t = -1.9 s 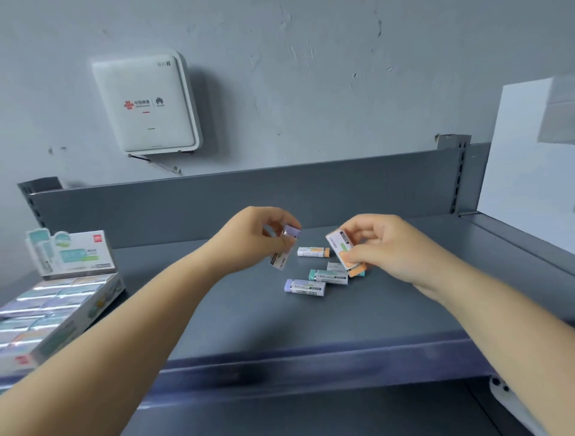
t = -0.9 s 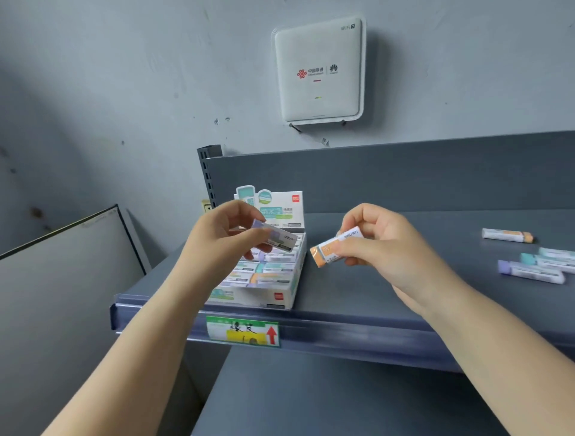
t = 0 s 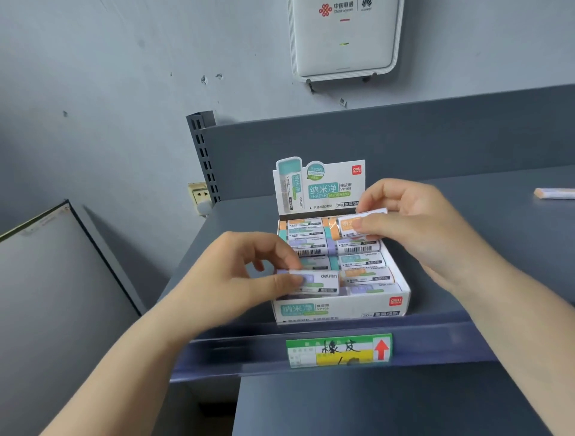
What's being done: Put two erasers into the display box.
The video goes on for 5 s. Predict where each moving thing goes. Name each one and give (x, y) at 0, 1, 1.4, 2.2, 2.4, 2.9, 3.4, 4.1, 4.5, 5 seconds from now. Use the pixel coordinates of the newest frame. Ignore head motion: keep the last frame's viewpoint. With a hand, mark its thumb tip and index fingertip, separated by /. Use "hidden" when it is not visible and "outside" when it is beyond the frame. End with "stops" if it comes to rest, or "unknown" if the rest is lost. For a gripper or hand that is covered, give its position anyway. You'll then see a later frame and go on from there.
orange eraser in white sleeve: (359, 223) (301, 273) (309, 272) stops
left hand: (306, 278)/(301, 271) (278, 258)/(283, 263) (287, 248)/(290, 253) outside/(561, 196) outside outside outside outside outside outside
right hand: (347, 223)/(356, 216) (297, 262)/(301, 271) (306, 242)/(309, 254) outside outside outside outside outside outside outside

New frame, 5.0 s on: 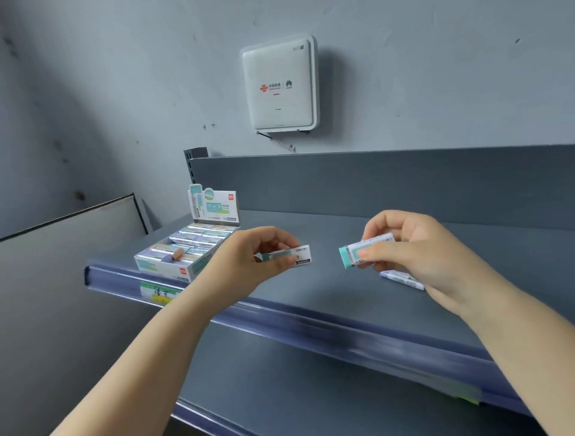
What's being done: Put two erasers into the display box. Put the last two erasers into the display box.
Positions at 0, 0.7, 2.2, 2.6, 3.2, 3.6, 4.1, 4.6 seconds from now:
teal eraser in white sleeve: (286, 257) (136, 246) (172, 240) (173, 241) (170, 240) stops
teal eraser in white sleeve: (367, 251) (204, 247) (189, 245) (195, 247) stops
left hand: (298, 256)/(302, 247) (145, 244)/(142, 237) (180, 239)/(190, 233) (182, 239)/(192, 235) (182, 239)/(190, 239) (181, 237)/(191, 238) (231, 238)/(242, 226) (350, 276)/(359, 260)
right hand: (355, 252)/(361, 244) (197, 247)/(195, 240) (190, 243)/(185, 243) (196, 241)/(190, 241) (197, 239)/(194, 242) (191, 238)/(198, 236) (245, 247)/(256, 239) (397, 291)/(403, 275)

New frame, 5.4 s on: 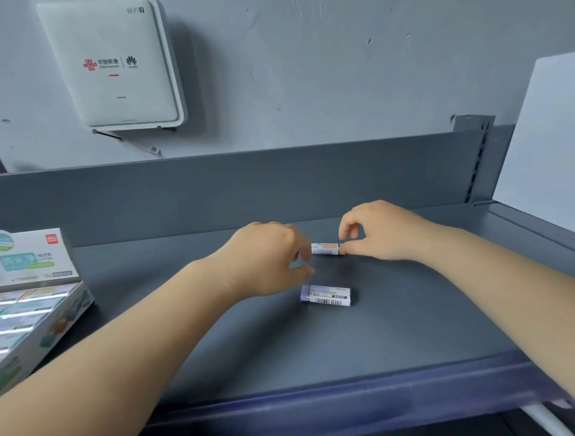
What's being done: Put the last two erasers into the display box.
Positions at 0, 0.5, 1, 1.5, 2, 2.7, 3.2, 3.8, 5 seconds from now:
purple eraser in white sleeve: (325, 295) (326, 296) (298, 285) (174, 339) outside outside outside outside outside
orange eraser in white sleeve: (327, 249) (326, 250) (323, 232) (263, 275) (40, 354) (16, 306) (24, 301) (25, 322) outside
left hand: (320, 260)/(317, 250) (329, 293)/(321, 288) (297, 283)/(293, 278) (175, 332)/(159, 335) outside outside outside outside outside
right hand: (336, 246)/(339, 242) (324, 249)/(326, 246) (324, 234)/(318, 228) (255, 283)/(253, 259) outside outside outside outside outside

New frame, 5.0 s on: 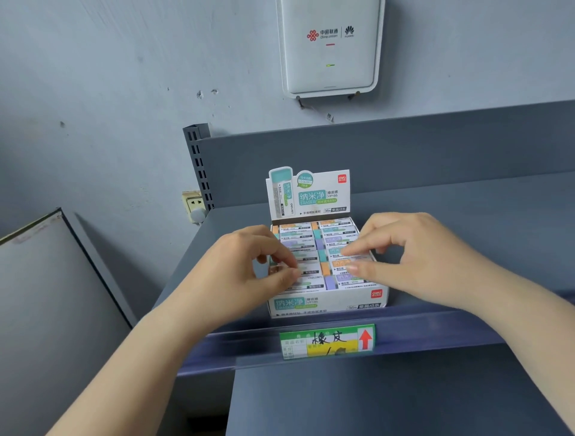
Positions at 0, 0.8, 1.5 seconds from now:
left hand: (302, 270)/(303, 265) (298, 227)/(299, 223) (307, 267)/(307, 245)
right hand: (342, 266)/(332, 255) (331, 218)/(319, 219) (336, 262)/(322, 244)

